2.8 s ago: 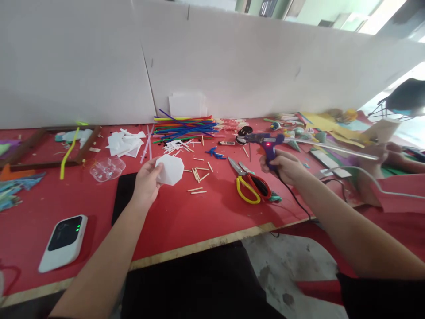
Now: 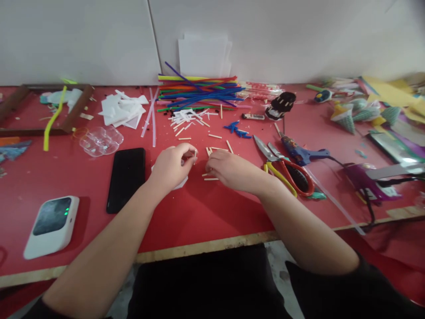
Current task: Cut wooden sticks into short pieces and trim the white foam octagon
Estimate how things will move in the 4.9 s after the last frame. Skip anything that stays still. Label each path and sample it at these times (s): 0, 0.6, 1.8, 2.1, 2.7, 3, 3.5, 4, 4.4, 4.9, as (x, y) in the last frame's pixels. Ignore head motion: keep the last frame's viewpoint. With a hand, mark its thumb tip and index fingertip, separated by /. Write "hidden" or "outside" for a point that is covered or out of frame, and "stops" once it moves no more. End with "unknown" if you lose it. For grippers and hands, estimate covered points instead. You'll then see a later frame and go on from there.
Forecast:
short wooden stick: (207, 175) (209, 156) (216, 148) (202, 156) hidden hidden hidden hidden hidden hidden
left hand: (193, 159)/(195, 155) (192, 161)/(190, 160) (192, 162)/(191, 162) (192, 163)/(192, 163) (190, 161)/(192, 163) (192, 161)/(192, 162) (192, 162)/(192, 164) (196, 161)/(197, 158) stops
right hand: (212, 170)/(209, 175) (209, 156)/(206, 148) (212, 146)/(206, 142) (204, 155)/(197, 154) (196, 164)/(194, 164) (195, 162)/(193, 164) (197, 165)/(196, 166) (202, 161)/(200, 160) (214, 152)/(217, 154) (209, 158)/(211, 157)

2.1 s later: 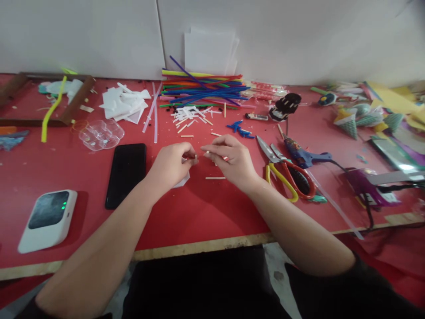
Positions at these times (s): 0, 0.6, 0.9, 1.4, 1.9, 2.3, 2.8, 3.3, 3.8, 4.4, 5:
short wooden stick: hidden hidden hidden hidden hidden (212, 154) (211, 152) (206, 147) (214, 148) (214, 138) hidden
right hand: (207, 154)/(201, 153) (198, 163)/(196, 163) (198, 161)/(195, 162) (199, 164)/(198, 165) (205, 159)/(202, 159) (217, 151)/(219, 153) (212, 157)/(213, 157) (213, 150)/(213, 153) (214, 149)/(216, 152) (213, 146)/(208, 139) (199, 159)/(199, 161)

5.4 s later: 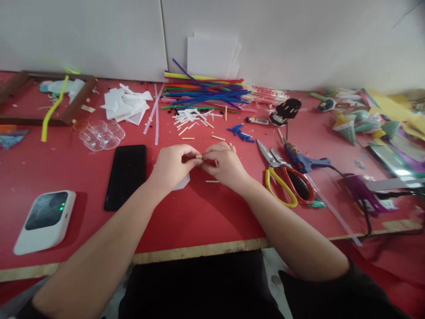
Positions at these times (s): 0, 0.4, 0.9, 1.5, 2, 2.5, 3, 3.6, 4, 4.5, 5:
short wooden stick: (216, 163) (216, 163) (216, 163) (216, 163) (216, 163) (216, 163) (213, 159) (214, 151) (208, 160) hidden hidden
left hand: (201, 161)/(200, 159) (201, 161)/(201, 159) (201, 163)/(201, 160) (214, 160)/(206, 159) (211, 163)/(207, 161) (205, 164)/(205, 162) stops
right hand: (202, 163)/(200, 165) (202, 164)/(200, 166) (197, 165)/(200, 170) (198, 168)/(205, 174) (201, 168)/(206, 174) (231, 150)/(222, 148) (215, 165)/(216, 165) (214, 157)/(211, 153) (209, 164)/(206, 163) (201, 167)/(204, 170) (201, 166)/(208, 172)

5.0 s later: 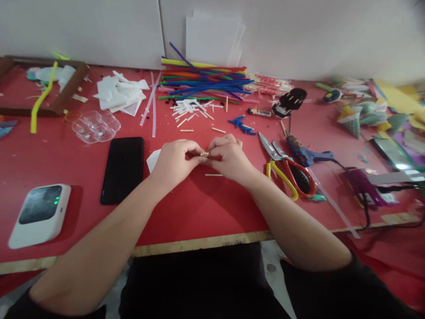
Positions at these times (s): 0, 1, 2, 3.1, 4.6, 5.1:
short wooden stick: (214, 175) (214, 175) (209, 154) hidden hidden hidden
left hand: (204, 159)/(203, 158) (205, 157)/(205, 157) (204, 156)/(204, 155) (203, 158)/(204, 156) (209, 155)/(210, 153) (208, 155)/(209, 152)
right hand: (201, 159)/(208, 166) (216, 163)/(221, 159) (212, 158)/(207, 157) (200, 160)/(204, 164) (231, 139)/(225, 134) (220, 147)/(219, 149)

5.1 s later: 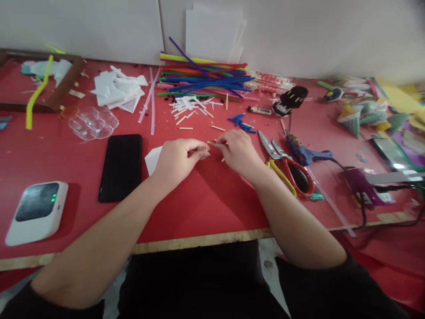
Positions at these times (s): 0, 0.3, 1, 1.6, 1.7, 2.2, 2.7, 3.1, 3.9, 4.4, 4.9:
bundle of short wooden sticks: (203, 153) (203, 154) (203, 152) (203, 152) (203, 152) (202, 150) (202, 153) (201, 153) (199, 151) (195, 150) (199, 151)
short wooden stick: (225, 143) (225, 143) (225, 143) (225, 143) (225, 143) (225, 143) (225, 143) (225, 143) (225, 143) (219, 130) hidden
left hand: (208, 153)/(208, 150) (207, 153)/(209, 151) (207, 152)/(210, 151) (207, 153)/(210, 149) (207, 153)/(211, 150) (207, 149)/(208, 148) (207, 152)/(207, 151) (208, 144)/(204, 143) (203, 147)/(202, 144) (200, 146)/(200, 141) (203, 150)/(205, 145)
right hand: (219, 145)/(219, 147) (213, 153)/(212, 146) (205, 156)/(205, 159) (201, 157)/(208, 162) (202, 157)/(206, 161) (201, 156)/(203, 159) (199, 159)/(203, 162) (219, 133)/(216, 144) (223, 144)/(221, 141) (222, 136)/(220, 131) (204, 155)/(202, 156)

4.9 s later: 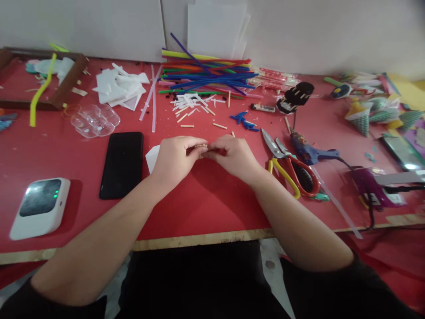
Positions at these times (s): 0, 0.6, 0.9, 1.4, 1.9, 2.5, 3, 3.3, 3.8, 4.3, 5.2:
short wooden stick: hidden hidden hidden (225, 156) (210, 149) hidden hidden hidden hidden hidden hidden
short wooden stick: (233, 134) (233, 134) (233, 134) (233, 134) (233, 134) (233, 134) (233, 134) (218, 145) (210, 147) hidden hidden
left hand: (204, 148)/(207, 143) (206, 150)/(208, 146) (206, 150)/(208, 147) stops
right hand: (206, 153)/(204, 154) (205, 154)/(205, 158) (210, 153)/(208, 153) (231, 152)/(228, 155) (206, 155)/(208, 154) (204, 155)/(204, 158) (234, 136)/(237, 134) (222, 145)/(224, 148) (208, 154)/(207, 152) (202, 154)/(203, 157) (203, 155)/(208, 160)

